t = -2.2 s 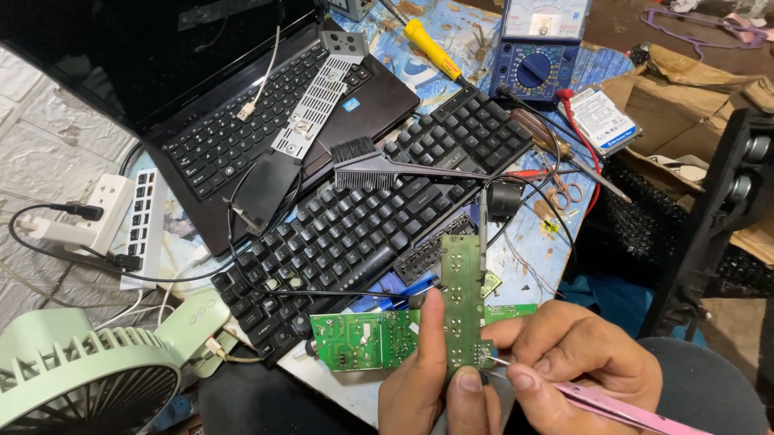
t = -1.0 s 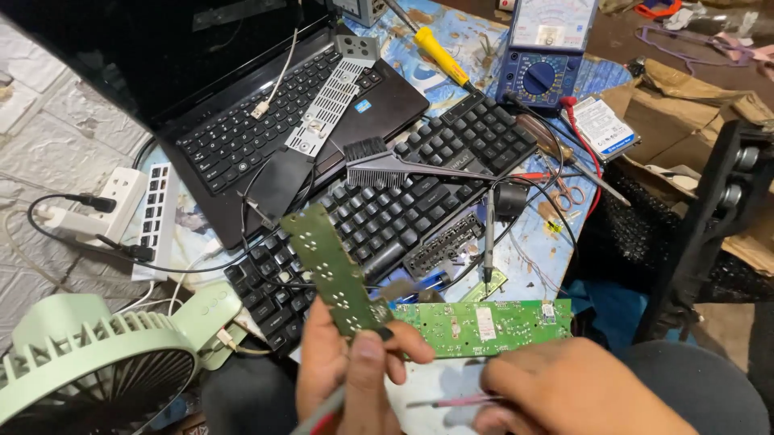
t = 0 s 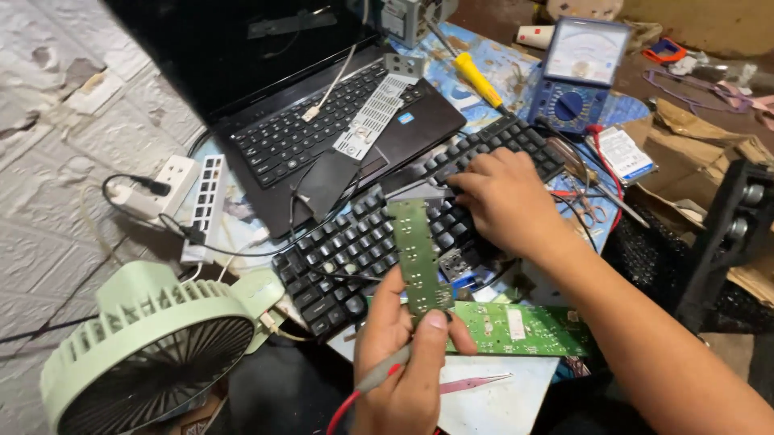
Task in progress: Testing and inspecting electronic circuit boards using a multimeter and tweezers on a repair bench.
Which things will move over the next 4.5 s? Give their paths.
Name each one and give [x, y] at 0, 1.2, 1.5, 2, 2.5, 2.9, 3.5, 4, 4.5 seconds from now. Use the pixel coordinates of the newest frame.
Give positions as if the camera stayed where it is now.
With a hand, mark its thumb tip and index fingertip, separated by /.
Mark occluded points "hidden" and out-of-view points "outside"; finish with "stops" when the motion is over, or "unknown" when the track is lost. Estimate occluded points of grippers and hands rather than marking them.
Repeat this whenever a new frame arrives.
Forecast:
small green and brown button board with ribbon cable: [418, 260] [430, 257] [431, 249] [417, 253] [415, 259] [429, 267] [482, 299] [522, 286] [641, 236]
black tint brush with comb: [438, 190] [498, 295] [496, 307] [489, 303] [469, 171] [460, 198] stops
red and grey multimeter probe: [385, 369] [411, 361] [405, 357] [390, 360] [382, 366] [378, 374] [398, 388] [384, 390] outside
left hand: [433, 313]/[421, 259] [452, 306]/[452, 265] [464, 318]/[432, 264] [443, 304]/[441, 268] [437, 314]/[435, 263] [440, 322]/[437, 259] [458, 354]/[480, 278] [446, 344]/[448, 262] [450, 383]/[453, 358]
right hand: [460, 199]/[448, 179] [593, 312]/[551, 299] [573, 293]/[533, 283] [588, 288]/[530, 275] [524, 172]/[489, 151] [486, 215]/[464, 202] [490, 326]/[473, 284] [518, 309]/[524, 293] [626, 247]/[629, 247]

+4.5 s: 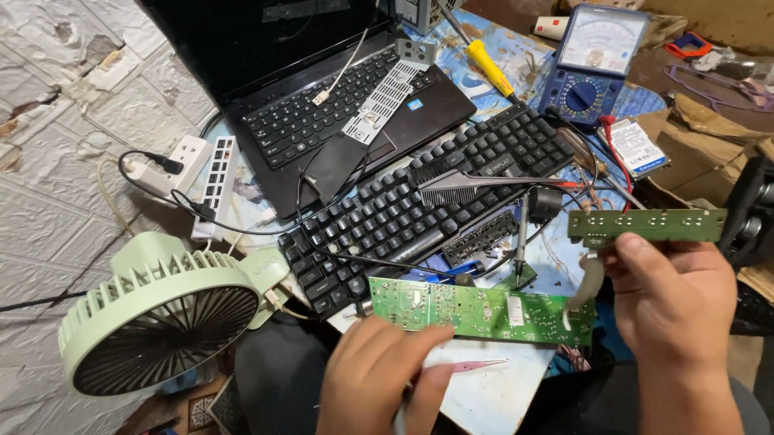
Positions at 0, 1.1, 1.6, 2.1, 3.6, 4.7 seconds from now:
small green and brown button board with ribbon cable: [646, 226] [599, 250] [681, 235] [754, 230] [615, 248] [639, 254]
red and grey multimeter probe: [402, 413] hidden hidden hidden hidden outside
long green main circuit board: [481, 312] [481, 312] [492, 317] [522, 252] [420, 216] [439, 291]
left hand: [444, 357]/[449, 336] [397, 413]/[407, 391] [468, 330]/[488, 304] [471, 298]/[475, 247] [400, 262]/[432, 249] [448, 323]/[462, 296]
right hand: [630, 237]/[633, 237] [584, 261]/[576, 260] [662, 242]/[652, 253] [746, 241]/[727, 255] [601, 258]/[597, 260] [627, 266]/[607, 275]

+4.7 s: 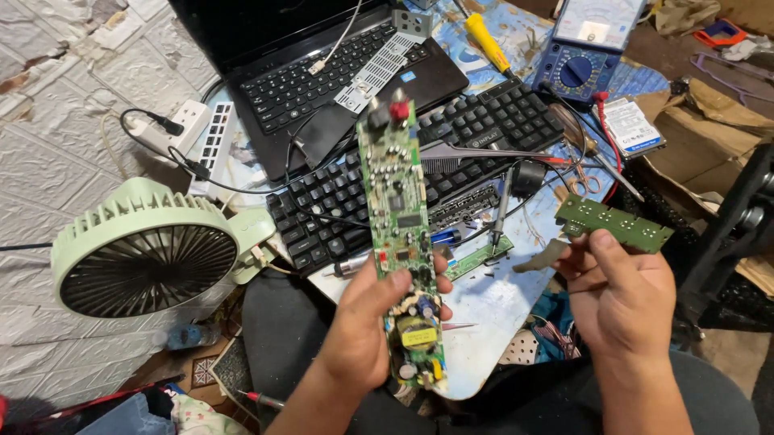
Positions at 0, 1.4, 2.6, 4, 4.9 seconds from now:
small green and brown button board with ribbon cable: [613, 225] [458, 313] [492, 255] [507, 246] [507, 252]
long green main circuit board: [402, 242] [372, 274] [354, 278] [295, 325] [317, 355]
left hand: [408, 273]/[429, 252] [419, 306]/[405, 283] [378, 312]/[394, 304] [309, 346]/[333, 309] [327, 374]/[354, 337]
right hand: [600, 236]/[581, 246] [463, 306]/[453, 315] [511, 273]/[513, 272] [510, 289]/[522, 270] [519, 301]/[525, 278]

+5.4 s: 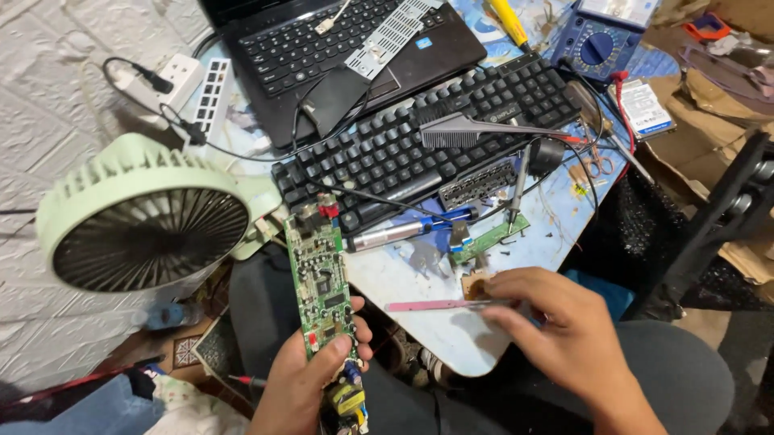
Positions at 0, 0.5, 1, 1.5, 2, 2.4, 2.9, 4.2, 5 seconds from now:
small green and brown button board with ribbon cable: [484, 289] [503, 280] stops
long green main circuit board: [327, 308] [327, 306] [320, 309] [320, 307] [328, 310] [346, 311] [338, 304] [339, 305] [351, 308]
blue and silver desoldering pump: [409, 230] [408, 231] [435, 194] [476, 110] [487, 133] [487, 133] [487, 133] [500, 89] [504, 102]
narrow green circuit board with ribbon cable: [489, 239] [489, 239] [489, 239] [489, 239] [489, 239] [480, 232] [571, 133] [496, 124] [496, 124]
left hand: [337, 324]/[353, 296] [332, 325]/[353, 299] [328, 327]/[348, 299] [330, 327]/[350, 302] [337, 324]/[357, 300] [357, 327]/[374, 304] [349, 325]/[364, 299] [348, 325]/[365, 300] [358, 328]/[374, 302]
right hand: [485, 314]/[489, 302] [488, 223]/[469, 203] [523, 170]/[490, 152] [543, 89]/[536, 76] [506, 240]/[499, 223] [495, 236]/[484, 218] [579, 144]/[569, 142] [500, 108]/[501, 103] [473, 193]/[470, 179]

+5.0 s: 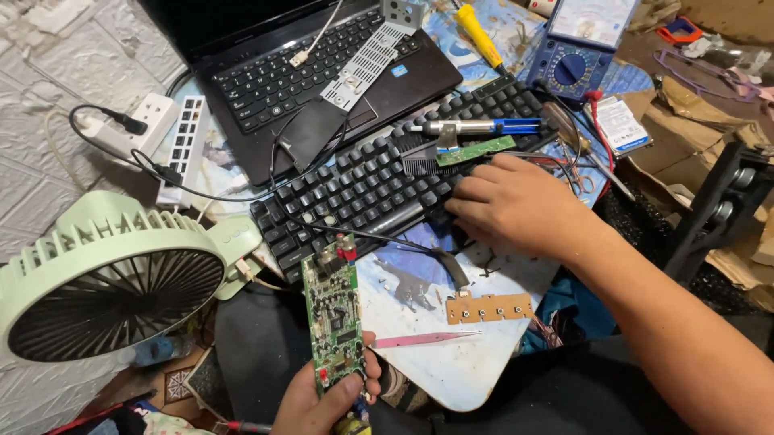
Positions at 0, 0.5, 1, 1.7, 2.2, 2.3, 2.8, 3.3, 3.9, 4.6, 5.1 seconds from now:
small green and brown button board with ribbon cable: [489, 309] [489, 309] [489, 309] [477, 266] [464, 267] [464, 267] [464, 267] [464, 267] [462, 266] [440, 279] [470, 262]
long green main circuit board: [337, 343] [327, 340] [331, 338] [316, 341] [332, 333] [339, 333] [368, 334] [387, 327] [374, 326] [355, 325] [349, 318]
black plastic button strip: [466, 224] [597, 165] [517, 231] [510, 232] [520, 245] stops
left hand: [345, 365]/[362, 333] [339, 365]/[353, 331] [340, 360]/[355, 328] [325, 365]/[345, 333] [339, 357]/[368, 339] [340, 350]/[368, 331] [355, 344]/[393, 319] [373, 340]/[413, 329] [358, 339]/[391, 308] [347, 340]/[370, 304] [353, 334]/[365, 304]
right hand: [454, 221]/[450, 206] [626, 152]/[625, 149] [503, 242]/[516, 222] [510, 230]/[511, 230] [469, 263]/[477, 244] [479, 238]/[478, 228] [449, 269]/[436, 271] [486, 223]/[477, 219] [453, 207]/[449, 207] [466, 250]/[468, 210] [477, 228]/[474, 207]

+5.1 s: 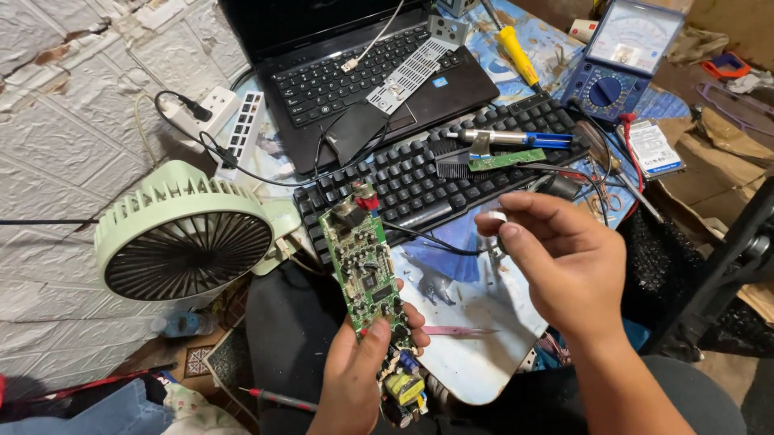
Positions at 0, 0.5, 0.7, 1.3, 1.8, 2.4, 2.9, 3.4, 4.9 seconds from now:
small green and brown button board with ribbon cable: [496, 254] [456, 235] [452, 238] [447, 233] [434, 273] [434, 275] [435, 275] [436, 276] [448, 260]
long green main circuit board: [375, 302] [385, 303] [384, 307] [385, 307] [401, 303] [403, 301] [405, 301] [406, 302] [374, 274]
left hand: [378, 316]/[390, 293] [390, 318]/[404, 292] [387, 323]/[405, 303] [385, 320]/[389, 291] [386, 315]/[401, 287] [386, 316]/[413, 305] [393, 317]/[404, 283] [397, 317]/[409, 291] [411, 312]/[397, 306]
right hand: [505, 226]/[503, 206] [461, 255]/[455, 250] [446, 268]/[441, 269] [425, 278]/[418, 253] [434, 274]/[437, 249] [430, 277]/[437, 260] [432, 279]/[438, 262] [429, 277]/[432, 257] [430, 300]/[451, 188]

